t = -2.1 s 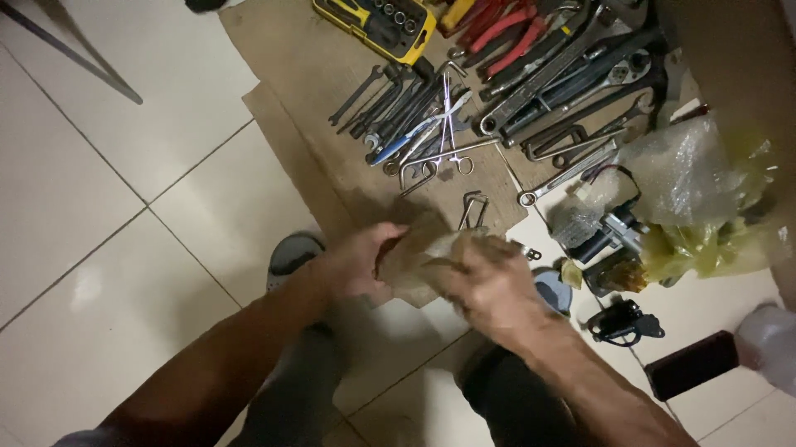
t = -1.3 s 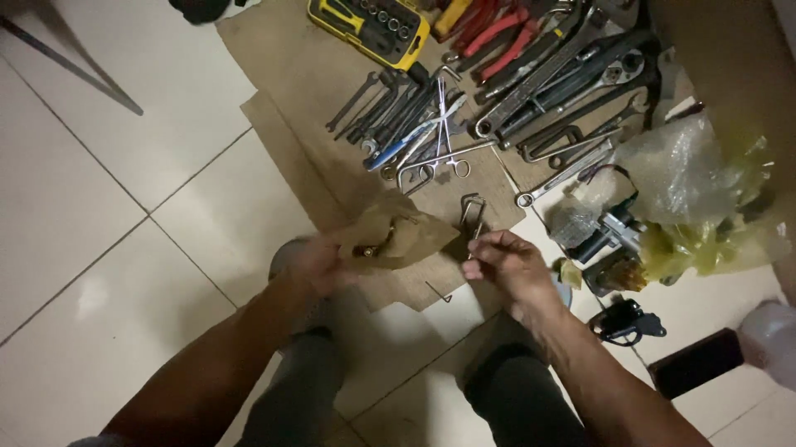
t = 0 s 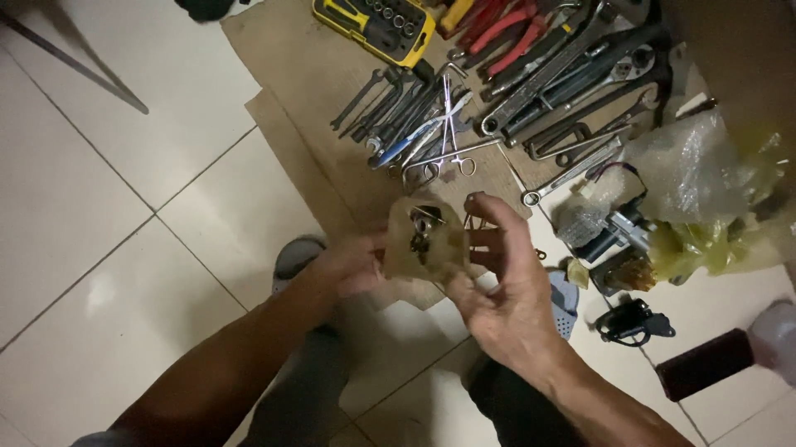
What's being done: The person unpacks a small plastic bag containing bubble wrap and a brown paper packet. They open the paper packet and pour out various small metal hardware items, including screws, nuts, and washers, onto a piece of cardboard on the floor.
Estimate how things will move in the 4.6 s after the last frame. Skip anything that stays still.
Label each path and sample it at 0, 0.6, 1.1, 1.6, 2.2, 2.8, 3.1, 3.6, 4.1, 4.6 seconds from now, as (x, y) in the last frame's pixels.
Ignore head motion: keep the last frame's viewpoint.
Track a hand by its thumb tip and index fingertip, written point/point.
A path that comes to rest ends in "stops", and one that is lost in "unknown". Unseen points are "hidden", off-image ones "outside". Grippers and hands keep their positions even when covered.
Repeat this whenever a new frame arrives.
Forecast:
small brownish translucent packet: (425, 240) (433, 247) (443, 253) (434, 250) (403, 234) (388, 221) (392, 221) (367, 207) (376, 202) (367, 198)
pile of screws, nuts and washers: (423, 230) hidden hidden hidden hidden hidden hidden (406, 227) (410, 230) (395, 234)
left hand: (403, 234)/(409, 226) (411, 247)/(433, 237) (414, 248)/(413, 242) (411, 250)/(394, 244) (385, 237)/(364, 214) (370, 219)/(356, 204) (373, 223)/(367, 213) (338, 198)/(325, 185) (397, 218)/(358, 163) (367, 235)/(356, 171)
right hand: (455, 277)/(473, 204) (478, 269)/(479, 248) (477, 273)/(454, 250) (458, 256)/(440, 232) (431, 254)/(431, 246) (443, 255)/(442, 254) (461, 250)/(461, 251) (447, 263)/(451, 262) (427, 256)/(433, 240) (426, 245)/(404, 220)

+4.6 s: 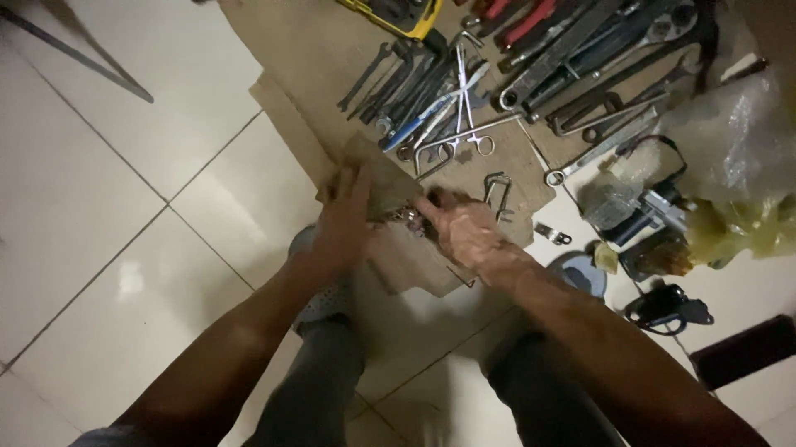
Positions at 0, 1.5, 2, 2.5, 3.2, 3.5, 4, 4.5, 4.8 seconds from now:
small brownish translucent packet: (379, 181) (380, 187) (419, 205) (359, 166) (332, 115) stops
silver saddle clamp: hidden (442, 208) (443, 209) (443, 209) (457, 226) (463, 234) (469, 241) stops
bunch of hex keys: (496, 194) (496, 194) (496, 194) (496, 194) (496, 194) (496, 194) (500, 196) (499, 173) (499, 172)
left hand: (380, 221)/(367, 153) (344, 192)/(328, 159) (393, 218)/(394, 200) (322, 164)/(321, 149) (312, 152)/(289, 120) (363, 201)/(361, 204) (401, 226)/(399, 197) (399, 226)/(402, 189) (397, 228)/(405, 198)
right hand: (442, 230)/(419, 204) (433, 227)/(433, 204) (443, 233)/(443, 195) (434, 227)/(439, 192) (430, 230)/(429, 232) (469, 233)/(474, 220) (501, 200)/(516, 197) (492, 199)/(511, 182) (462, 227)/(473, 219)

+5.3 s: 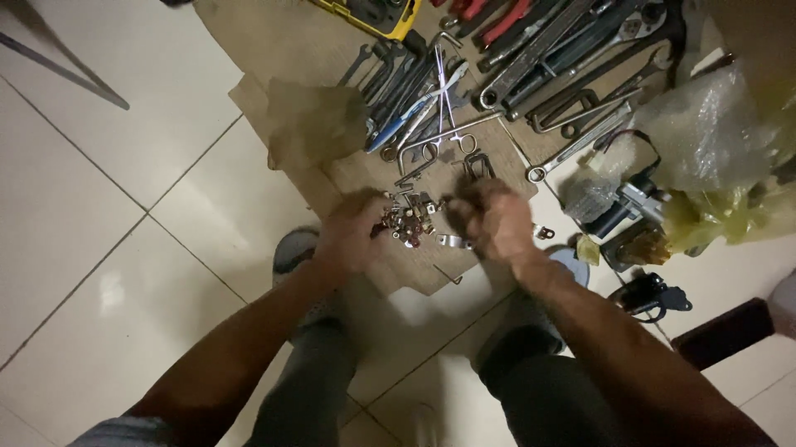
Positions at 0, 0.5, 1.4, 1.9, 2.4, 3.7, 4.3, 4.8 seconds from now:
left hand: (390, 229)/(387, 208) (387, 227)/(389, 207) (400, 228)/(399, 210) (408, 208)/(414, 208) (424, 232)/(421, 210) (388, 179)/(385, 168) (433, 204)/(431, 206) (403, 202)/(408, 194)
right hand: (455, 228)/(454, 206) (450, 222)/(441, 207) (443, 220)/(451, 198) (440, 230)/(434, 206) (433, 222)/(427, 212) (446, 210)/(444, 213) (431, 211)/(433, 207) (442, 220)/(443, 221)

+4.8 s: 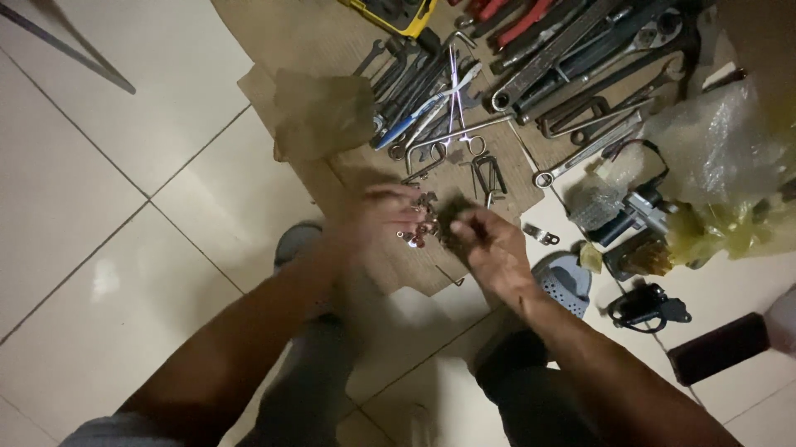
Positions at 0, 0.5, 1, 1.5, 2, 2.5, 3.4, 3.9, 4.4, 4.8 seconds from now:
left hand: (411, 204)/(416, 195) (391, 203)/(391, 217) (423, 235)/(417, 250) (397, 215)/(397, 228) (394, 210)/(397, 223) (419, 202)/(425, 211) (427, 199)/(433, 211) (430, 208)/(436, 208) (442, 214)/(442, 201) (421, 241)/(420, 208)
right hand: (451, 224)/(452, 225) (434, 246)/(443, 230) (423, 246)/(418, 238) (415, 195)/(414, 191) (418, 183)/(421, 175) (411, 214)/(415, 205) (440, 205)/(436, 208) (436, 205)/(418, 198) (477, 181)/(454, 201) (468, 200)/(462, 211)

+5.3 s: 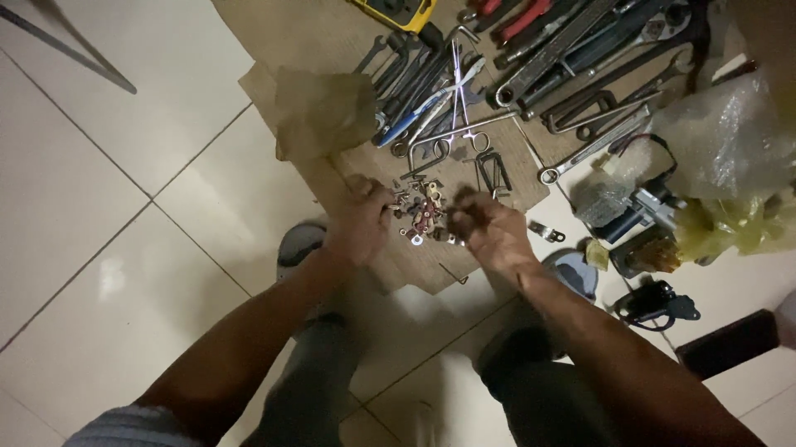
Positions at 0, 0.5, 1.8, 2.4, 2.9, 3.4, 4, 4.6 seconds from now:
small thin hex key: (453, 274) (453, 274) (453, 274) (453, 274) (453, 274) hidden hidden (490, 202)
red washer with screw: hidden hidden hidden (433, 221) (442, 226) (433, 253) stops
left hand: (389, 204)/(389, 200) (427, 227)/(431, 203) (416, 217)/(414, 215) (429, 233)/(428, 212) (403, 222)/(401, 211) (403, 248)/(413, 235) (424, 256)/(428, 240) (412, 246)/(412, 236)
right hand: (452, 223)/(452, 222) (455, 225)/(458, 215) (471, 229)/(471, 220) (433, 226)/(429, 214) (448, 225)/(451, 221) (447, 264)/(450, 241) (468, 267)/(481, 272) (487, 221)/(496, 220)

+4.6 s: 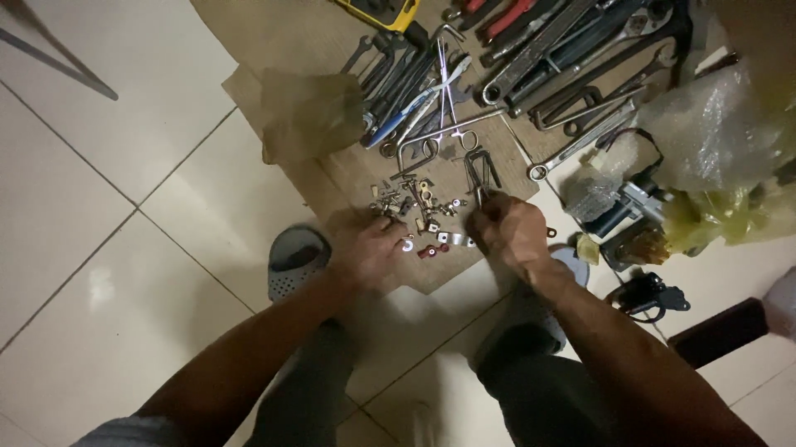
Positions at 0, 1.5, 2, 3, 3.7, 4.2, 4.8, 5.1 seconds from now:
small brownish translucent packet: (311, 117) (311, 117) (311, 117) (311, 117) (311, 117) (311, 117) (295, 81) (302, 95)
left hand: (403, 247)/(403, 238) (385, 204)/(378, 187) (395, 195)/(395, 175) (397, 205)/(392, 197) (382, 209)/(378, 197) (343, 167)/(328, 157) (331, 107)/(282, 66) (290, 103)/(280, 81)
right hand: (477, 220)/(486, 219) (448, 196)/(448, 181) (441, 198)/(412, 170) (457, 237)/(436, 193) (414, 223)/(422, 205) (440, 218)/(442, 207) (456, 195)/(457, 186) (465, 214)/(465, 206)

